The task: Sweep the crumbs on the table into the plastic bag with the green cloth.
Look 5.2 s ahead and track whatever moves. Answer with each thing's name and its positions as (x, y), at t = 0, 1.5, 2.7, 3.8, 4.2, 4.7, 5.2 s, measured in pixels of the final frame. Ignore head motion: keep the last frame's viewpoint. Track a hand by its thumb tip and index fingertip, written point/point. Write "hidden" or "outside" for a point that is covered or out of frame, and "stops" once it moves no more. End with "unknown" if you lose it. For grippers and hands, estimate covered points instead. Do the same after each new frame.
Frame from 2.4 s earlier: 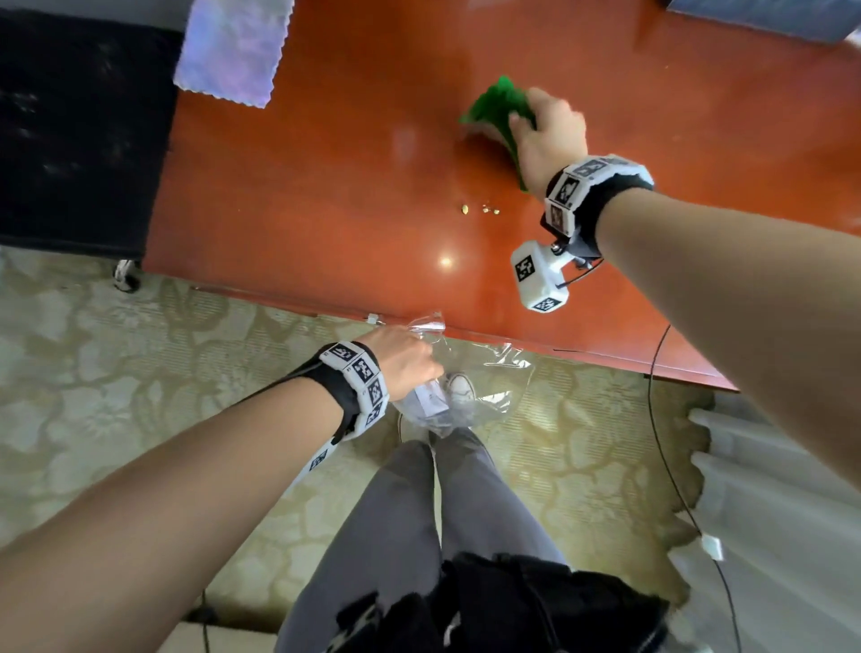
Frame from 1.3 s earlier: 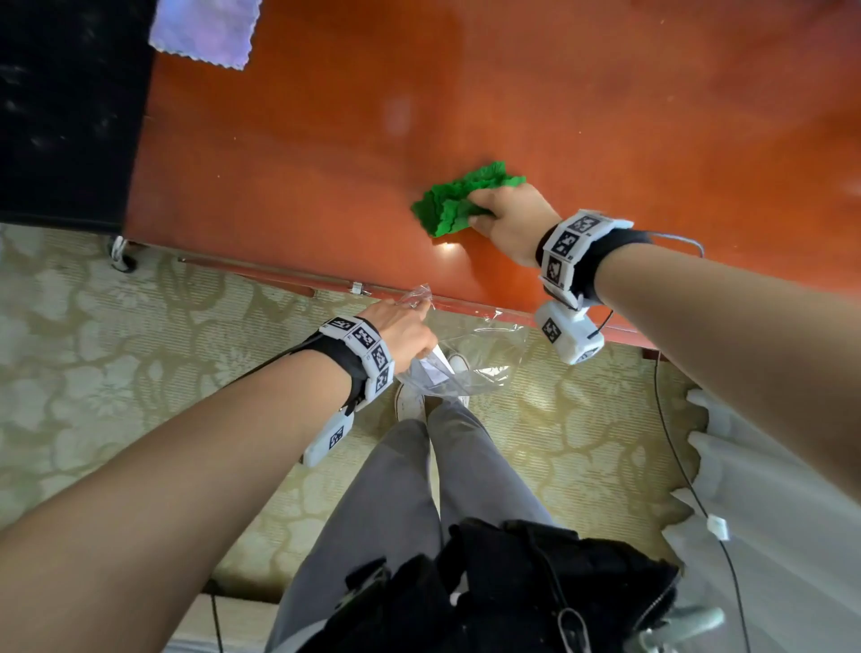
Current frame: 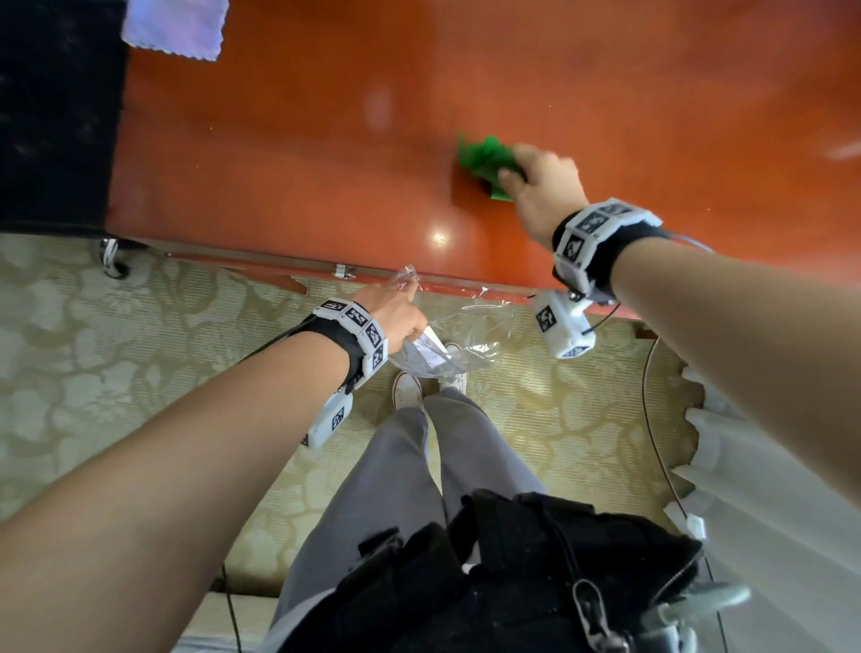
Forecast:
green cloth: (488, 164) (536, 332) (205, 214) (39, 26) outside outside (68, 61)
clear plastic bag: (447, 331) (456, 373) (166, 342) outside outside outside outside
left hand: (391, 335)/(401, 341) (409, 399)/(431, 397) (6, 361)/(54, 369) outside outside outside outside/(3, 41)
right hand: (508, 173)/(502, 174) (572, 312)/(560, 306) (197, 185)/(183, 173) outside outside outside (74, 34)/(81, 33)

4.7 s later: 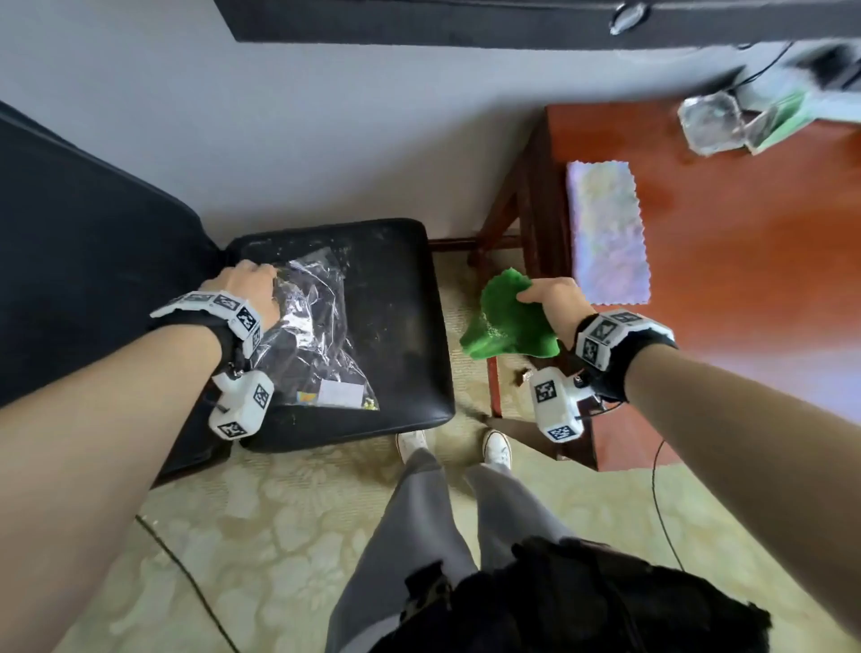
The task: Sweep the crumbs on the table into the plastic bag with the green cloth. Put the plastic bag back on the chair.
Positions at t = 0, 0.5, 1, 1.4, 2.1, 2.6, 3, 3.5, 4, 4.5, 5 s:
green cloth: (510, 319) (629, 354) (791, 396) (810, 413) (855, 400) (803, 392) (837, 345) (767, 387) (800, 405) (811, 413) (763, 395)
clear plastic bag: (313, 334) (334, 320) stops
left hand: (272, 300)/(270, 277) (530, 343)/(547, 342) (745, 403)/(746, 397) (780, 435)/(781, 417) (817, 395)/(806, 392) (788, 372)/(774, 372) (793, 312)/(786, 313) (707, 402)/(701, 401) (806, 371)/(830, 373) (804, 386)/(827, 398) (738, 359)/(753, 361)
right hand: (515, 300)/(512, 293) (655, 337)/(637, 330) (837, 383)/(800, 376) (832, 395)/(805, 396) outside/(860, 393) (839, 402)/(829, 394) outside (836, 441)/(812, 418) (829, 435)/(841, 432) (855, 432)/outside (792, 402)/(792, 389)

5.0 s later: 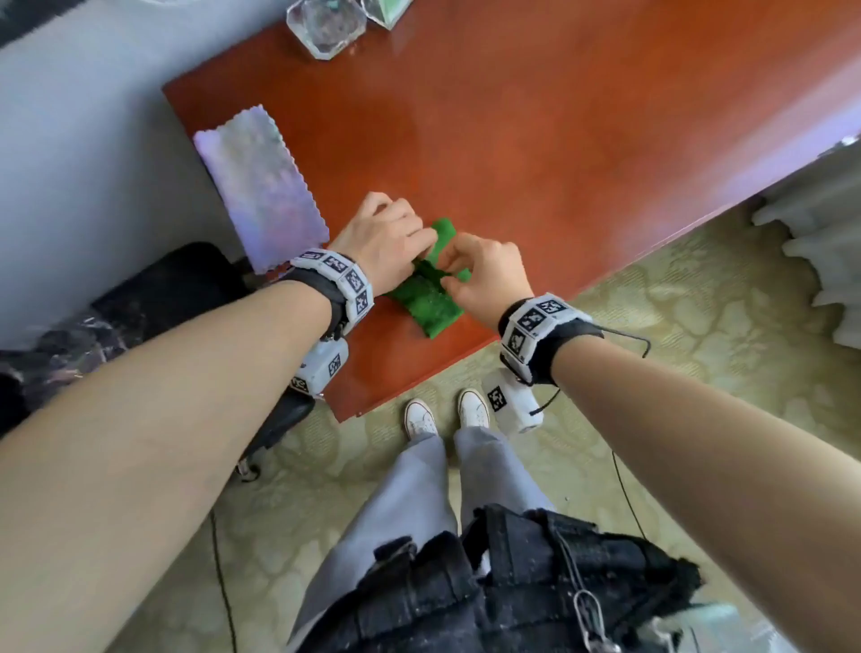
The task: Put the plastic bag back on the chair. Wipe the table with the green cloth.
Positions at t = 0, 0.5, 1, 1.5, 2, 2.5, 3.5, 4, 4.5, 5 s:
green cloth: (432, 285) (424, 282) (370, 264) (352, 353) (464, 251) (405, 313) (463, 246) (453, 158) (376, 127) (365, 105)
left hand: (400, 260)/(414, 255) (318, 354)/(321, 313) (303, 374)/(309, 323) (284, 376)/(281, 324) (287, 381)/(300, 322) (297, 375)/(304, 323) (386, 297)/(392, 248) (327, 224)/(321, 170) (344, 218)/(283, 152) (320, 197)/(287, 165)
right hand: (452, 281)/(445, 268) (425, 314)/(408, 284) (353, 316)/(350, 269) (370, 417)/(344, 371) (438, 299)/(445, 250) (408, 370)/(389, 328) (451, 297)/(436, 254) (411, 200)/(430, 155) (352, 177)/(349, 135) (359, 141)/(339, 108)

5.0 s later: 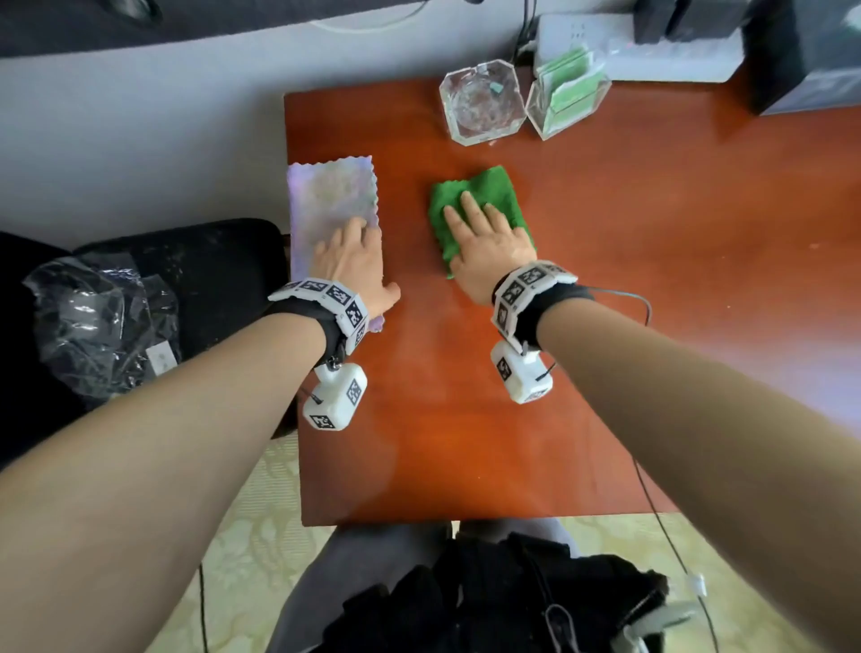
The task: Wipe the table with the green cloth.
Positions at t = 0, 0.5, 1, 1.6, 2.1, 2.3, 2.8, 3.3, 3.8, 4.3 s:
green cloth: (479, 217) (533, 187) (538, 224) (668, 223) (556, 238) (561, 248) (712, 216) (546, 182) (743, 184) (659, 191)
left hand: (389, 287)/(371, 237) (446, 296)/(427, 211) (450, 317)/(429, 211) (458, 316)/(429, 213) (459, 319)/(425, 214) (456, 317)/(424, 214) (507, 296)/(465, 197) (507, 297)/(461, 198) (506, 294)/(463, 198) (623, 277)/(578, 186)
right hand: (455, 252)/(451, 204) (503, 218)/(506, 169) (497, 266)/(504, 209) (621, 253)/(638, 203) (514, 278)/(521, 225) (531, 290)/(524, 238) (673, 241)/(686, 195) (502, 220)/(511, 173) (690, 208)/(712, 163) (627, 230)/(623, 183)

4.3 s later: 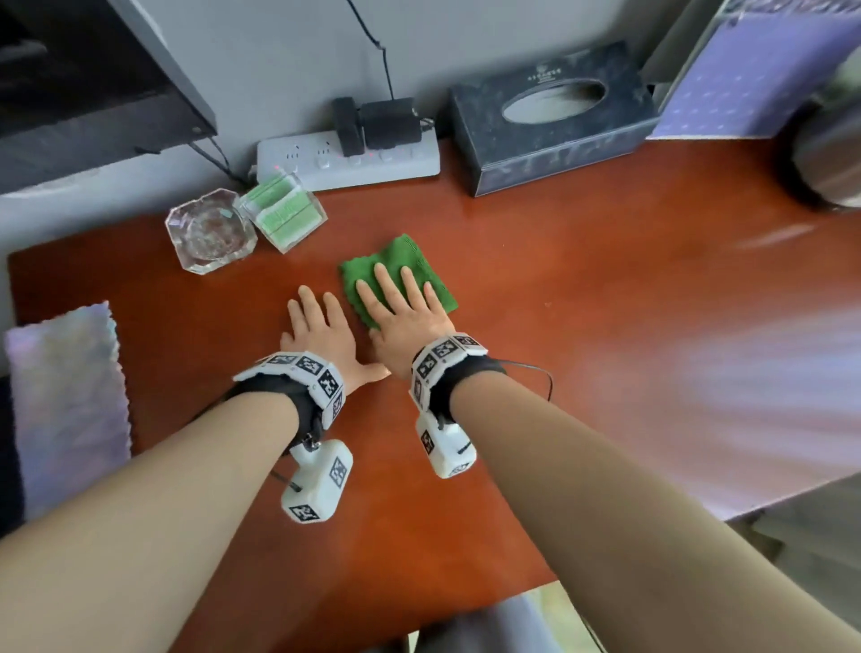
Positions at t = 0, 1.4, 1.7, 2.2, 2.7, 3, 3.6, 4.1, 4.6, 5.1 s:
green cloth: (397, 283) (420, 341) (417, 337) (428, 333) (438, 379) (445, 386) (460, 434) (462, 468) (473, 423) (476, 432)
left hand: (387, 370)/(324, 292) (380, 386)/(321, 294) (378, 386)/(320, 293) (378, 387)/(322, 295) (380, 384)/(322, 293) (407, 365)/(387, 297) (499, 455)/(482, 393) (501, 494)/(483, 428) (509, 453)/(497, 395) (519, 452)/(495, 394)
right hand: (374, 326)/(363, 281) (452, 346)/(452, 325) (430, 375)/(431, 328) (409, 377)/(411, 314) (419, 434)/(416, 355) (488, 395)/(483, 334) (546, 396)/(554, 341) (548, 464)/(573, 368) (548, 471)/(571, 364) (590, 470)/(592, 374)

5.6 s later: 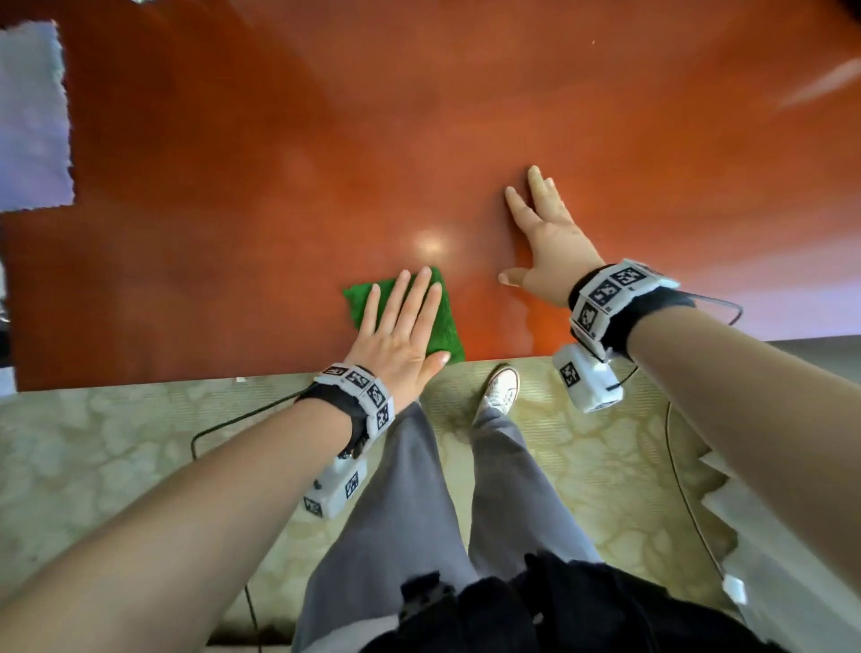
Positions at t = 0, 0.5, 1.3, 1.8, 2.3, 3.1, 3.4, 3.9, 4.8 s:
green cloth: (405, 318) (480, 253) (581, 257) (521, 185) (517, 201) (599, 61) (518, 70) (641, 77) outside
left hand: (442, 350)/(429, 287) (522, 283)/(506, 220) (611, 300)/(617, 233) (556, 215)/(546, 151) (556, 231)/(545, 165) (633, 103)/(632, 28) (556, 103)/(546, 35) (674, 127)/(674, 50) (647, 110)/(632, 33)
right hand: (503, 278)/(514, 188) (694, 238)/(727, 177) (703, 242)/(724, 177) (706, 238)/(729, 175) (658, 152)/(710, 76) (655, 140)/(724, 64) (658, 142)/(725, 64) (686, 163)/(733, 66) (835, 138)/outside

